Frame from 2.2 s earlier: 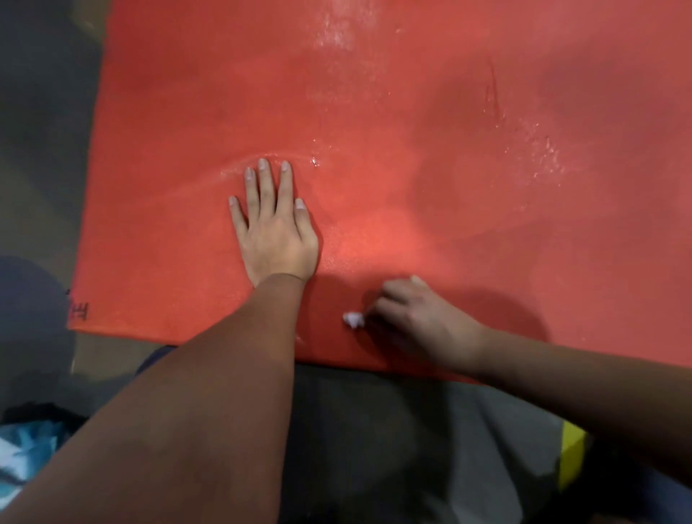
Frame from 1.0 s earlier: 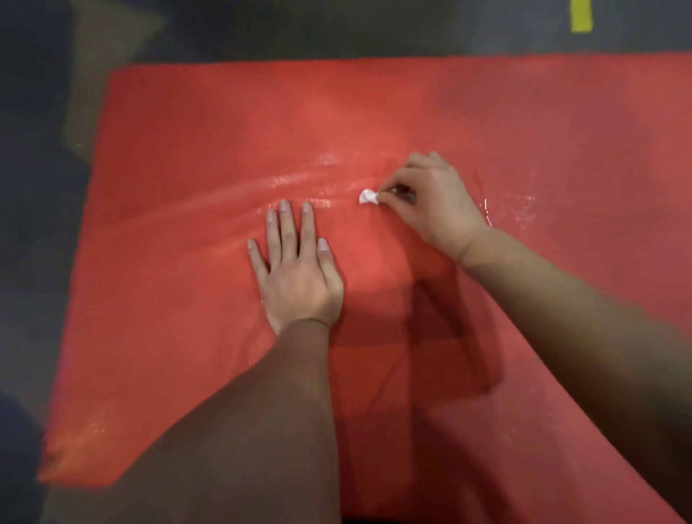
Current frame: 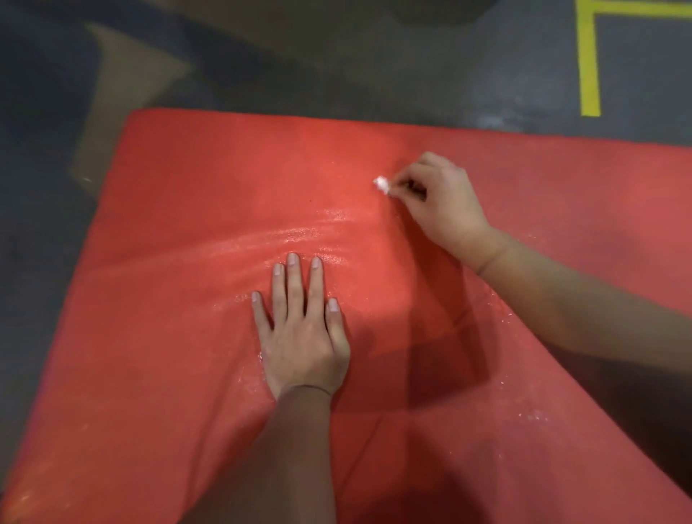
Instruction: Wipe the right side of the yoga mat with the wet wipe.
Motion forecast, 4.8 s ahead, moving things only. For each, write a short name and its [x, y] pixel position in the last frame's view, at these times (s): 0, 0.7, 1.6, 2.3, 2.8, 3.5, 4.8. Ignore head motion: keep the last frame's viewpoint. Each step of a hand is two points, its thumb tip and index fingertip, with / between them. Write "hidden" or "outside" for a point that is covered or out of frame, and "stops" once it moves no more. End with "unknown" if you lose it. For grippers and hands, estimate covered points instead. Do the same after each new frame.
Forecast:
crumpled white wet wipe: [384, 186] [407, 164] [382, 316] [392, 347] [370, 412] [356, 492] [367, 444]
left hand: [326, 303]/[309, 261] [325, 303]/[308, 261] [325, 304]/[309, 262] [332, 366]/[310, 320] [313, 387]/[300, 340] stops
right hand: [387, 189]/[393, 193] [412, 162]/[417, 170] [396, 316]/[394, 320] [409, 346]/[411, 346] [384, 417]/[383, 413] [368, 493]/[373, 488] [383, 443]/[394, 445]

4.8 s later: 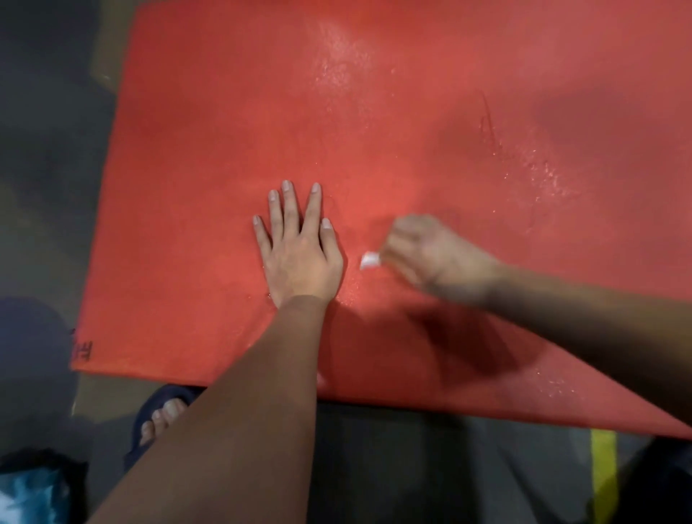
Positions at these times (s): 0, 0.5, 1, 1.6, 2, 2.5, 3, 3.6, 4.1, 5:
crumpled white wet wipe: [372, 260] [407, 155] [392, 152] [392, 147] [387, 91] [395, 40] [401, 16] [408, 1] [411, 42] [405, 116]
left hand: [321, 223]/[308, 185] [322, 225]/[309, 186] [321, 226]/[309, 191] [339, 134]/[316, 96] [339, 133]/[317, 94] stops
right hand: [386, 257]/[396, 260] [421, 152]/[427, 160] [406, 153]/[411, 160] [404, 147]/[406, 151] [395, 90]/[401, 98] [400, 41]/[410, 53] [399, 5]/[413, 18] outside/[426, 3] [422, 37]/[424, 44] [418, 115]/[423, 120]

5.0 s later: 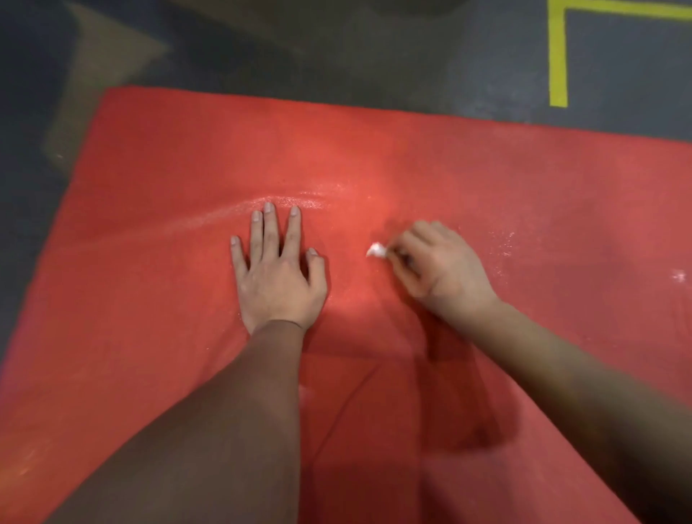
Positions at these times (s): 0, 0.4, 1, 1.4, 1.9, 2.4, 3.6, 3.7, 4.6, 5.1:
crumpled white wet wipe: [378, 251] [351, 305] [347, 350] [322, 426] [329, 418] [304, 507] [344, 402] [345, 414] [352, 333] [371, 249]
left hand: [307, 252]/[287, 208] [309, 249]/[291, 204] [287, 350]/[267, 304] [287, 366]/[257, 317] [310, 368]/[264, 309] [315, 374]/[266, 310] [316, 374]/[267, 309] [315, 373]/[266, 307] [301, 280]/[273, 238] [303, 287]/[275, 247]
right hand: [392, 254]/[397, 255] [365, 304]/[368, 306] [360, 355]/[358, 353] [337, 432]/[337, 432] [334, 420]/[347, 415] [310, 508]/[324, 500] [358, 406]/[365, 401] [357, 417]/[361, 411] [362, 339]/[365, 339] [382, 252]/[384, 254]

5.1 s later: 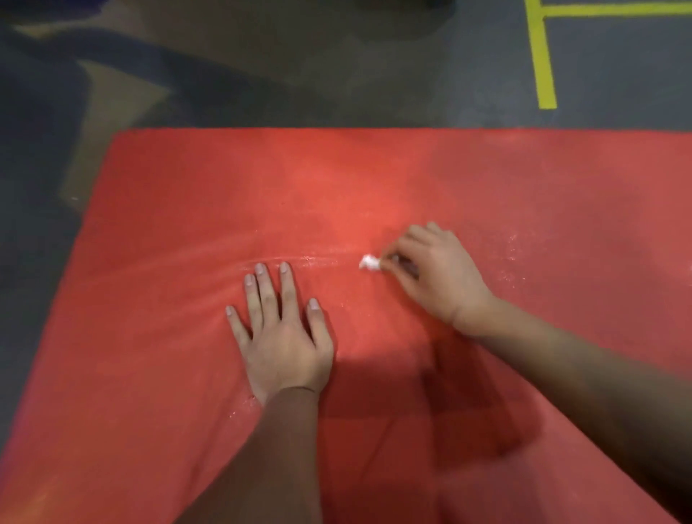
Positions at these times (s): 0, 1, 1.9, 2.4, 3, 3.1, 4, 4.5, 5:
crumpled white wet wipe: [372, 263] [389, 125] [399, 219] [386, 295] [380, 360] [374, 391] outside outside [400, 460]
left hand: [307, 305]/[278, 268] [307, 304]/[276, 264] [309, 304]/[275, 263] [313, 301]/[276, 265] [334, 314]/[289, 268] [331, 350]/[298, 301] [355, 444]/[305, 369] [362, 455]/[305, 370] [336, 335]/[302, 310]
right hand: [382, 264]/[385, 267] [395, 122]/[402, 129] [414, 214]/[417, 216] [401, 293]/[405, 295] [398, 361]/[406, 365] [390, 396]/[394, 399] outside outside [419, 464]/[426, 460]

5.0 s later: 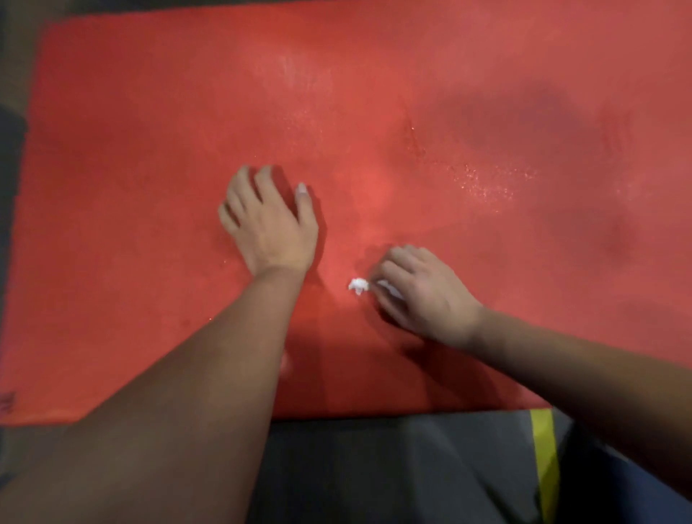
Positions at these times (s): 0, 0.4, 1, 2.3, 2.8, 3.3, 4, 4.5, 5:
crumpled white wet wipe: [360, 285] [352, 258] [342, 170] [344, 18] outside [360, 54] [355, 153] [357, 175] [354, 231]
left hand: [295, 191]/[263, 177] [306, 191]/[275, 155] [308, 190]/[274, 153] [309, 192]/[275, 159] [308, 192]/[273, 159] [310, 192]/[274, 158] [310, 191]/[274, 161] [318, 196]/[285, 156] [306, 241]/[278, 201]
right hand: [376, 283]/[382, 283] [367, 259]/[371, 260] [354, 166]/[357, 169] [346, 7]/[359, 24] outside/[377, 4] [374, 53]/[375, 59] [369, 155]/[370, 157] [374, 179]/[369, 178] [375, 234]/[370, 236]

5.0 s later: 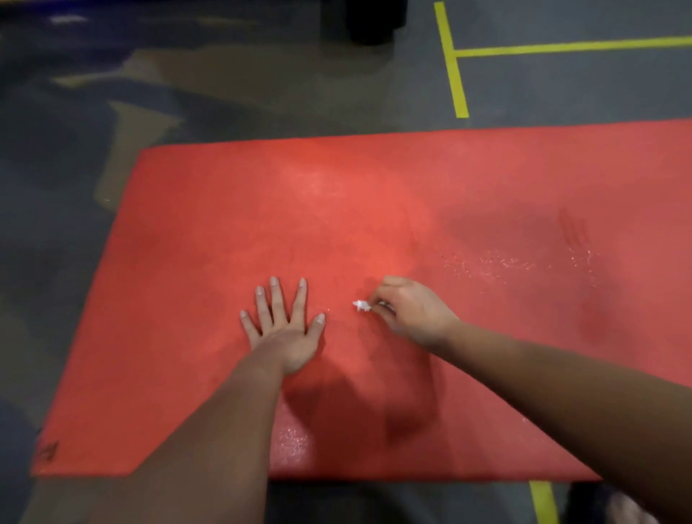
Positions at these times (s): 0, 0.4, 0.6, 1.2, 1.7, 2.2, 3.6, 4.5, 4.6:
crumpled white wet wipe: [362, 306] [361, 355] [358, 366] [394, 465] [375, 400] [374, 280] [377, 127] [388, 200] [385, 226]
left hand: [322, 313]/[301, 280] [330, 315]/[303, 279] [331, 315]/[303, 279] [331, 314]/[303, 279] [321, 310]/[301, 279] [329, 268]/[311, 240] [330, 263]/[308, 244] stops
right hand: [379, 309]/[375, 310] [373, 355]/[375, 356] [371, 361]/[372, 365] [404, 460]/[417, 462] [391, 395]/[396, 403] [386, 276]/[386, 278] [391, 126]/[389, 130] [405, 201]/[401, 200] [404, 228]/[400, 227]

